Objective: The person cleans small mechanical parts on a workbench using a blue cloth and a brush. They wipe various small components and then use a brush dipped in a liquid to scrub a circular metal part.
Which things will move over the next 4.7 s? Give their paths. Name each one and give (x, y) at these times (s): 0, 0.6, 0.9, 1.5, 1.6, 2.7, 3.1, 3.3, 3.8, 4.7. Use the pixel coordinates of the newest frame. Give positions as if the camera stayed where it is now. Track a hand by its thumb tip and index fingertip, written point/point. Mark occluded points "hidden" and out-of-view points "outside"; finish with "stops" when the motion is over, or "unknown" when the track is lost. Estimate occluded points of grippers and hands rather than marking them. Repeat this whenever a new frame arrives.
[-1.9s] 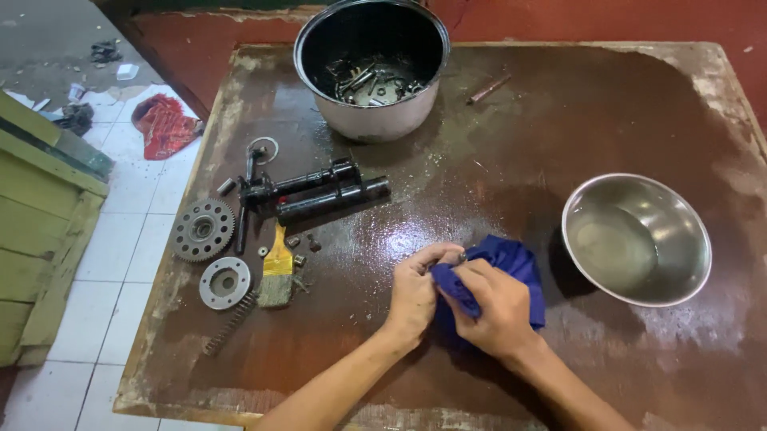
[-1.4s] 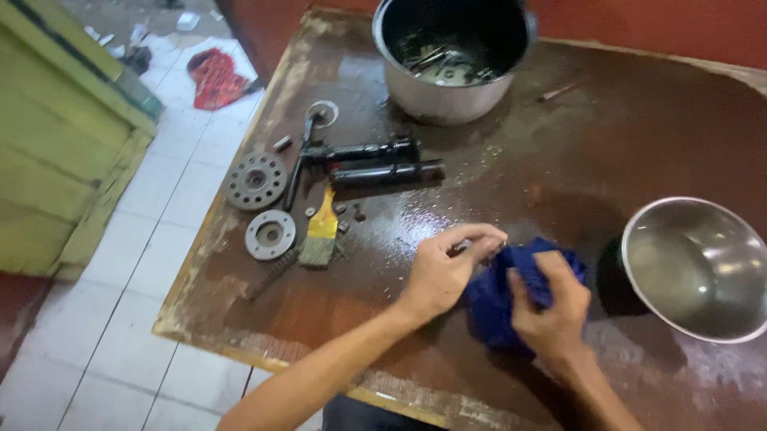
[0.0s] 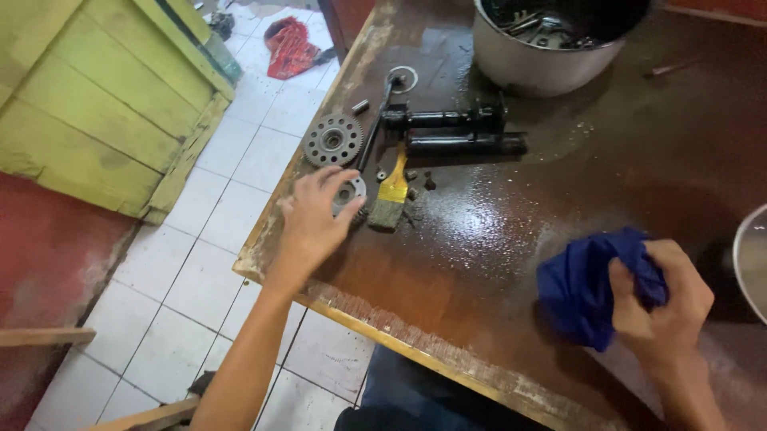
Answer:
blue cloth: (593, 285) (747, 349) (753, 372) outside outside hidden hidden hidden hidden outside
yellow paintbrush with red tip: (393, 186) (393, 186) (393, 186) (393, 186) (393, 186) (393, 186) (401, 167) (402, 179) (409, 187) (602, 263)
left hand: (362, 205)/(352, 174) (587, 333)/(669, 296) (649, 342)/(699, 306) outside outside (412, 185)/(410, 169) (416, 175)/(393, 146) (407, 160)/(384, 131) (420, 166)/(381, 141) (612, 300)/(620, 238)
right hand: (618, 263)/(630, 258) outside (756, 415)/(761, 374) outside outside (576, 324)/(555, 295) (488, 289)/(465, 265) (476, 282)/(456, 264) (496, 274)/(478, 257) (583, 291)/(581, 261)

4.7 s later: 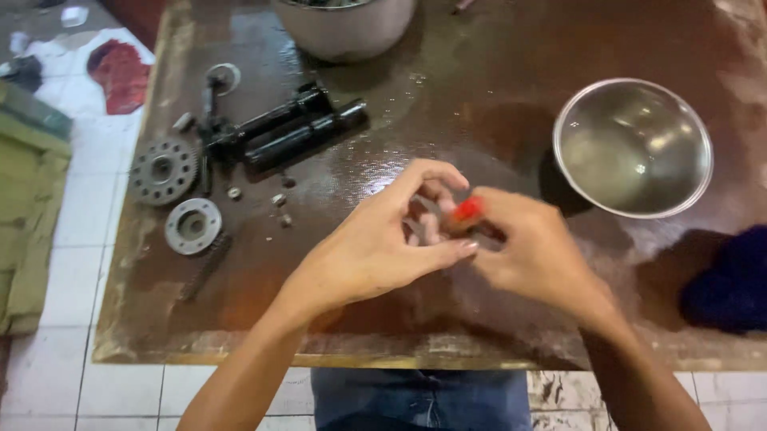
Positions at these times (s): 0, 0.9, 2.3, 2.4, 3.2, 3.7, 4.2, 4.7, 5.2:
yellow paintbrush with red tip: (455, 220) (675, 146) (710, 123) (709, 113) (463, 201) (484, 188) (497, 169) (488, 183) (486, 179)
round silver metal part with holes: (193, 226) (203, 219) (443, 151) (445, 148) (434, 148) (429, 148) (424, 146) (428, 149) (431, 148)
left hand: (468, 255)/(463, 191) (235, 233)/(176, 195) (402, 125)/(440, 108) (404, 124)/(439, 103) (408, 126)/(438, 104) (404, 126)/(435, 102) (393, 120)/(427, 97) (401, 121)/(435, 102) (402, 119)/(441, 102)
right hand: (459, 249)/(451, 220) (677, 142)/(679, 140) (752, 117)/(735, 128) (754, 116)/(739, 116) (476, 189)/(478, 183) (501, 176)/(498, 173) (501, 164)/(498, 164) (481, 188)/(482, 194) (499, 168)/(499, 172)

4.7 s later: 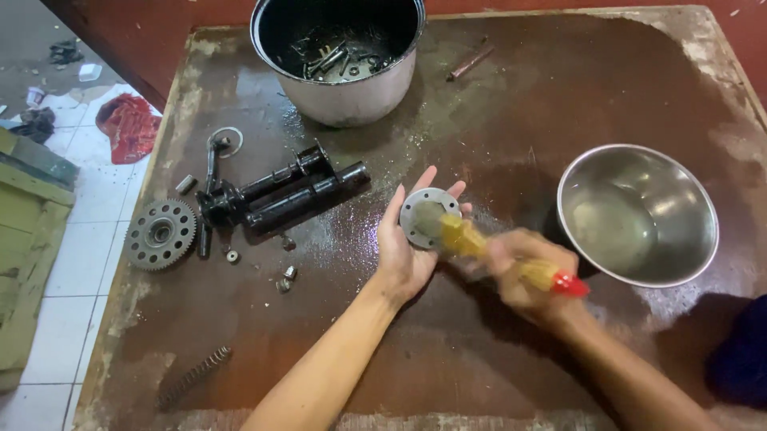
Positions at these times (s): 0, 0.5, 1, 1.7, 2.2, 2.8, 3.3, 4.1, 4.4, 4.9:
yellow paintbrush with red tip: (494, 249) (492, 246) (492, 248) (510, 234) (493, 254) (509, 234) (490, 261) (490, 260) (505, 245) (760, 179)
right hand: (486, 254)/(488, 259) (504, 235)/(503, 237) (506, 234)/(494, 240) (503, 247)/(495, 248) (484, 259)/(484, 266) (500, 242)/(495, 247) (480, 261)/(482, 267) (486, 251)/(485, 260) (498, 248)/(502, 263) outside/(746, 155)

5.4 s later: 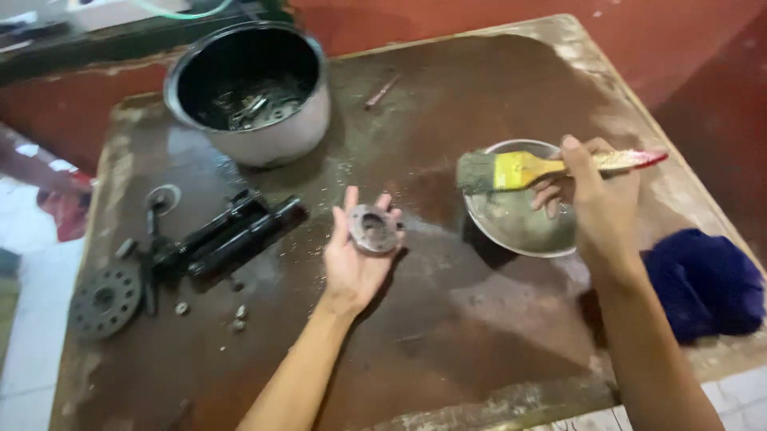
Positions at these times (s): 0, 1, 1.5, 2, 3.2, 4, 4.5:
yellow paintbrush with red tip: (554, 166) (412, 250) (405, 268) (414, 285) (434, 235) (432, 229) (411, 262)
left hand: (329, 209)/(346, 184) (307, 213)/(350, 182) (317, 213)/(355, 183) (305, 217)/(348, 186) (331, 207)/(376, 194) (333, 212)/(360, 183) (318, 212)/(354, 184)
right hand: (570, 140)/(565, 161) (398, 268)/(406, 271) (398, 267)/(401, 268) (422, 280)/(428, 284) (425, 257)/(430, 262) (421, 251)/(422, 250) (400, 272)/(408, 278)

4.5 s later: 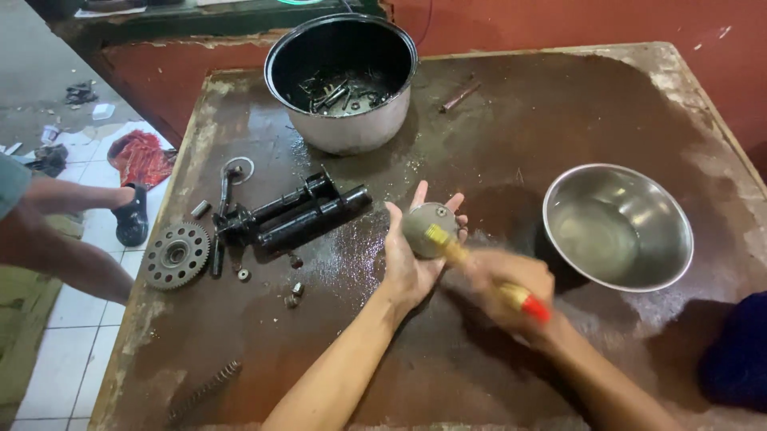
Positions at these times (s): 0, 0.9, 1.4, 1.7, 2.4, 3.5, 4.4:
yellow paintbrush with red tip: (475, 266) (488, 246) (487, 244) (485, 243) (477, 247) (469, 251) (477, 251)
round silver metal part with holes: (430, 230) (425, 222) (427, 224) (426, 224) (422, 218) (415, 221) (413, 217)
left hand: (384, 202)/(422, 181) (385, 205)/(425, 192) (385, 209)/(426, 196) (384, 209)/(425, 196) (375, 205)/(419, 192) stops
right hand: (462, 274)/(469, 281) (492, 247)/(488, 243) (484, 254)/(475, 250) (482, 257)/(478, 250) (478, 262)/(470, 259) (470, 256)/(465, 247) (480, 254)/(474, 246)

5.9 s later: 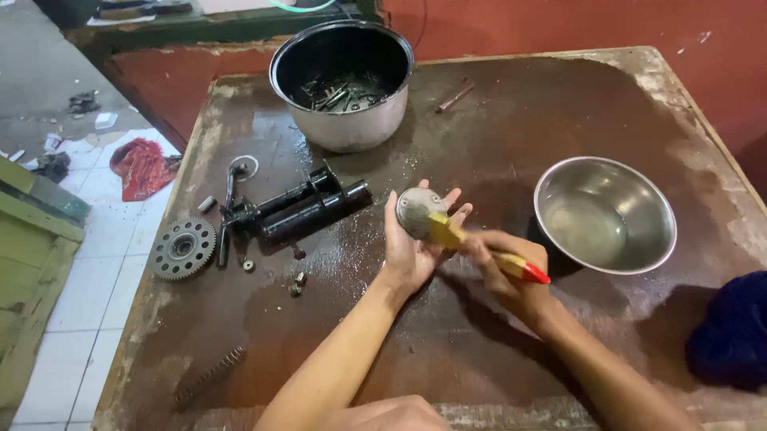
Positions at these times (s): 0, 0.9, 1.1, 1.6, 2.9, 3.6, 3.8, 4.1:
yellow paintbrush with red tip: (472, 243) (476, 230) (476, 228) (616, 201) (475, 209) (464, 235) (453, 252) (458, 243)
right hand: (467, 247)/(463, 243) (477, 235)/(475, 228) (464, 240)/(461, 232) (625, 172)/(616, 193) (478, 209)/(477, 206) (457, 238)/(456, 234) (450, 248)/(448, 243) (455, 244)/(453, 237)

